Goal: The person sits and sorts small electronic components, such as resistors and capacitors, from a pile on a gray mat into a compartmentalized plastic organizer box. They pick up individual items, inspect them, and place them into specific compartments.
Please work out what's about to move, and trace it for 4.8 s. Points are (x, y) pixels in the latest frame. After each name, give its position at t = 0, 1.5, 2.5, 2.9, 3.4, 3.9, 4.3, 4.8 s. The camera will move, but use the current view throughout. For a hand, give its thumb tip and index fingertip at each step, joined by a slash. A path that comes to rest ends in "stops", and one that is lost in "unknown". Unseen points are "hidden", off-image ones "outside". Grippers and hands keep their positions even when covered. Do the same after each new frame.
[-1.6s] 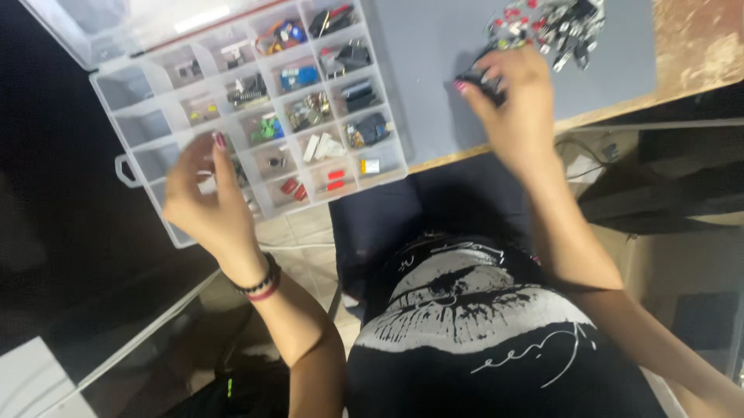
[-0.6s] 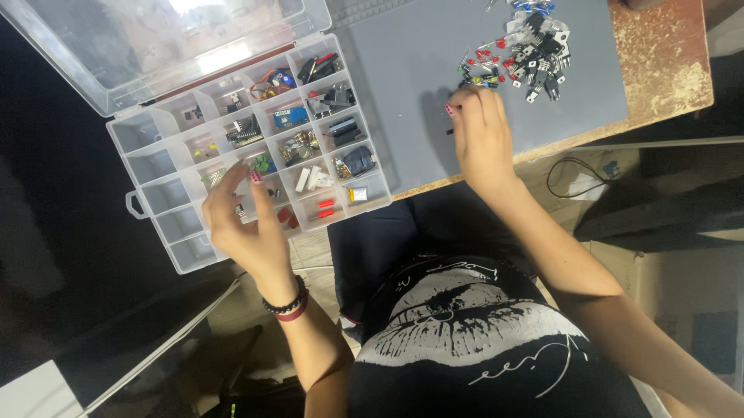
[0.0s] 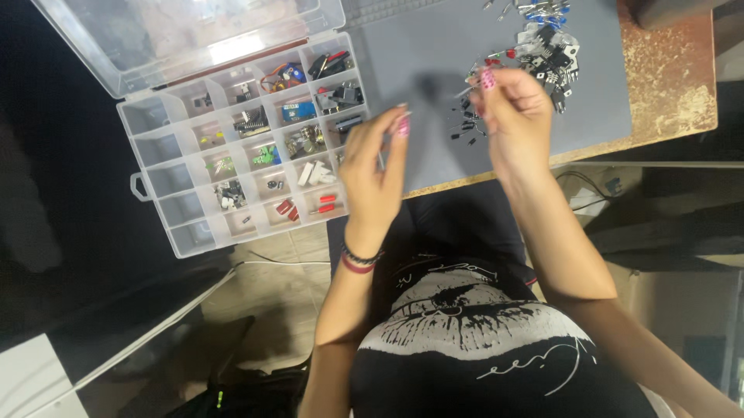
small black capacitor: (470, 88) (443, 121) (448, 120) (449, 120) (440, 129) (442, 129) hidden hidden
left hand: (401, 130)/(404, 112) (435, 132)/(438, 117) (444, 131)/(439, 124) (435, 128)/(430, 110) (428, 130)/(436, 125) (430, 128)/(443, 129) (445, 134)/(447, 113) (454, 148)/(453, 135)
right hand: (485, 81)/(484, 78) (465, 116)/(444, 130) (453, 117)/(439, 127) (458, 116)/(455, 139) (455, 129)/(447, 149) (456, 126)/(448, 147) (456, 128)/(441, 131) (451, 135)/(454, 156)

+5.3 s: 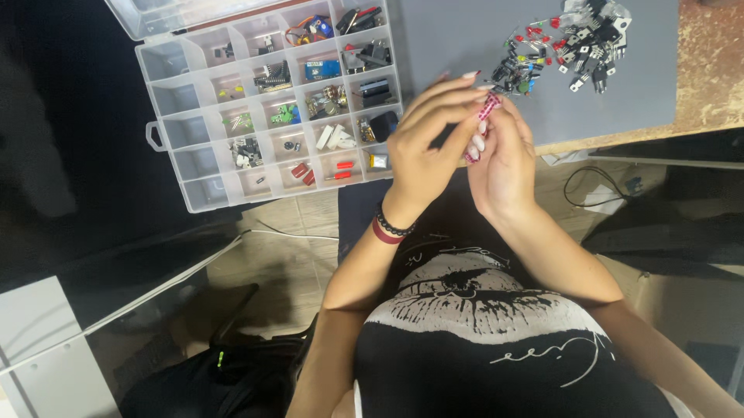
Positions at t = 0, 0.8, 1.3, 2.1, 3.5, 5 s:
small black capacitor: hidden (475, 107) (380, 140) (248, 184) (267, 191) (267, 191)
left hand: (480, 113)/(484, 109) (459, 109)/(469, 104) (450, 121)/(452, 123) (231, 190)/(225, 185) (349, 145)/(357, 149) (456, 119)/(465, 103)
right hand: (488, 105)/(486, 101) (488, 109)/(470, 115) (477, 111)/(468, 128) (417, 118)/(420, 112) (577, 31)/(585, 55) (573, 20)/(572, 56)

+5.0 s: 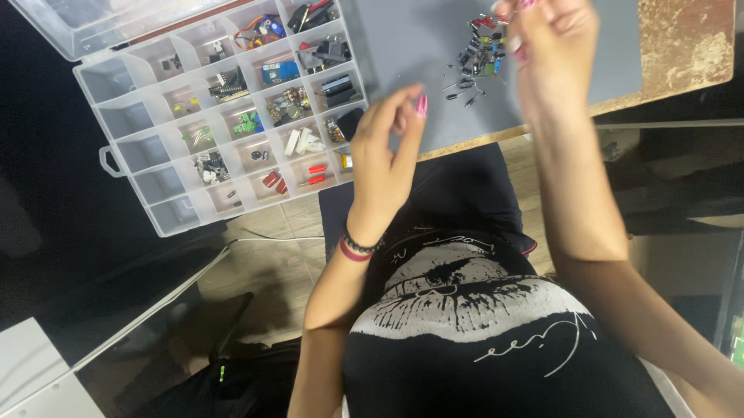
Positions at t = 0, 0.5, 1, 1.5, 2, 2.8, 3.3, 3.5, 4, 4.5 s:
red LED with wire leads: (521, 7) (426, 77) (426, 79) hidden hidden hidden (415, 114) (404, 116) hidden hidden
left hand: (413, 112)/(421, 93) (406, 92)/(417, 92) (395, 90)/(394, 64) (421, 96)/(421, 51) (426, 99)/(413, 95) (414, 111)/(417, 122) (400, 122)/(409, 124) (387, 126)/(396, 133) (339, 139)/(345, 127) (347, 136)/(347, 127)
right hand: outside/(525, 32) (464, 57)/(461, 69) (446, 67)/(447, 98) (442, 85)/(438, 115) (449, 86)/(438, 106) (441, 87)/(436, 117) (434, 96)/(436, 126) (419, 96)/(426, 129) (362, 104)/(375, 143) (359, 106)/(369, 142)

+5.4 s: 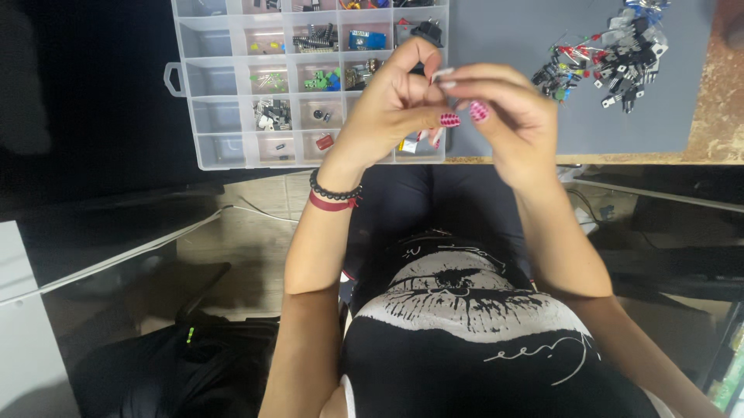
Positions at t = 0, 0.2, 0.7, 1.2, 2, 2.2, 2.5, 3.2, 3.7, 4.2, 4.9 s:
red LED with wire leads: hidden hidden (509, 58) (463, 29) (475, 72) (478, 70) (474, 74) (469, 94) (376, 120) (311, 149) (229, 153)
left hand: (458, 113)/(431, 84) (468, 110)/(438, 79) (454, 70)/(458, 40) (465, 43)/(472, 32) (466, 86)/(464, 46) (437, 67)/(449, 47) (438, 61)/(449, 41) (415, 77)/(431, 90) (361, 108)/(370, 150) (319, 157)/(311, 146) (222, 160)/(219, 183)
right hand: (472, 106)/(449, 93) (459, 111)/(461, 106) (525, 54)/(511, 62) (485, 65)/(478, 60) (453, 103)/(508, 42) (456, 94)/(481, 60) (499, 54)/(480, 62) (502, 73)/(492, 83) (390, 115)/(392, 112) (331, 153)/(331, 159) (373, 135)/(375, 143)

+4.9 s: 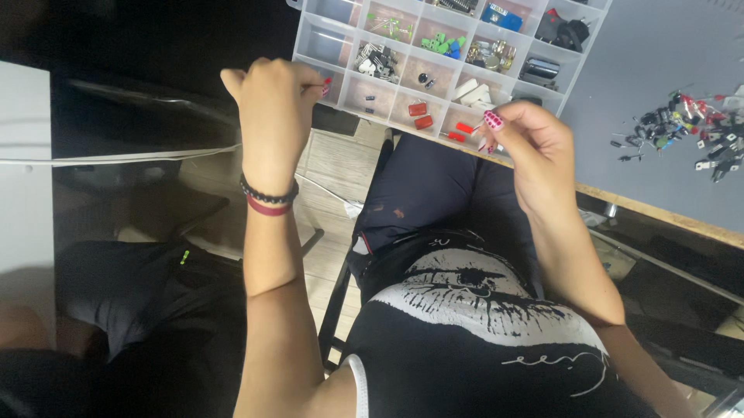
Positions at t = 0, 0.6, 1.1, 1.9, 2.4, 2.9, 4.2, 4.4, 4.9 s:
left hand: (311, 93)/(307, 115) (323, 84)/(317, 69) (525, 94)/(524, 88) (609, 164)/(604, 159) (606, 164)/(603, 160) (603, 163)/(598, 160) (634, 115)/(651, 101) (628, 108)/(639, 100) (628, 110)/(635, 101)
right hand: (491, 119)/(489, 128) (525, 119)/(522, 129) (650, 134)/(673, 129) (711, 124)/(720, 116) (705, 124)/(714, 117) (708, 114)/(718, 127) (640, 110)/(645, 115) (651, 112)/(632, 122) (678, 111)/(631, 132)

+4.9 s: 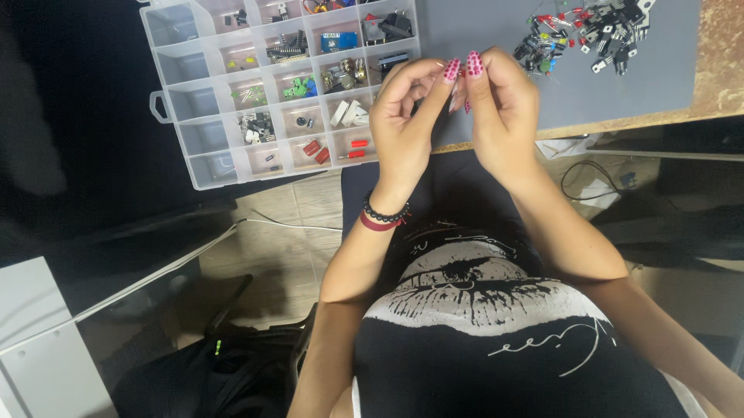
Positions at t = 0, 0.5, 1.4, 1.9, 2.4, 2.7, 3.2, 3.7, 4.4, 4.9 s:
red LED with wire leads: (463, 72) (470, 73) (482, 76) (477, 74) (473, 73) (471, 72) (471, 74) (479, 78) (475, 74) hidden
left hand: (445, 77)/(446, 68) (458, 80)/(454, 80) (459, 80)/(461, 74) (468, 79)/(474, 57) (467, 79)/(480, 68) (452, 77)/(470, 67) (453, 80)/(466, 72) (464, 90)/(467, 76) (463, 86)/(467, 77) (473, 87)/(475, 72)
right hand: (474, 63)/(461, 93) (473, 73)/(462, 88) (492, 68)/(472, 85) (486, 72)/(472, 89) (491, 75)/(478, 87) (492, 68)/(474, 82) (490, 73)/(468, 88) (495, 67)/(477, 97) (492, 77)/(473, 97) (494, 76)/(476, 94)

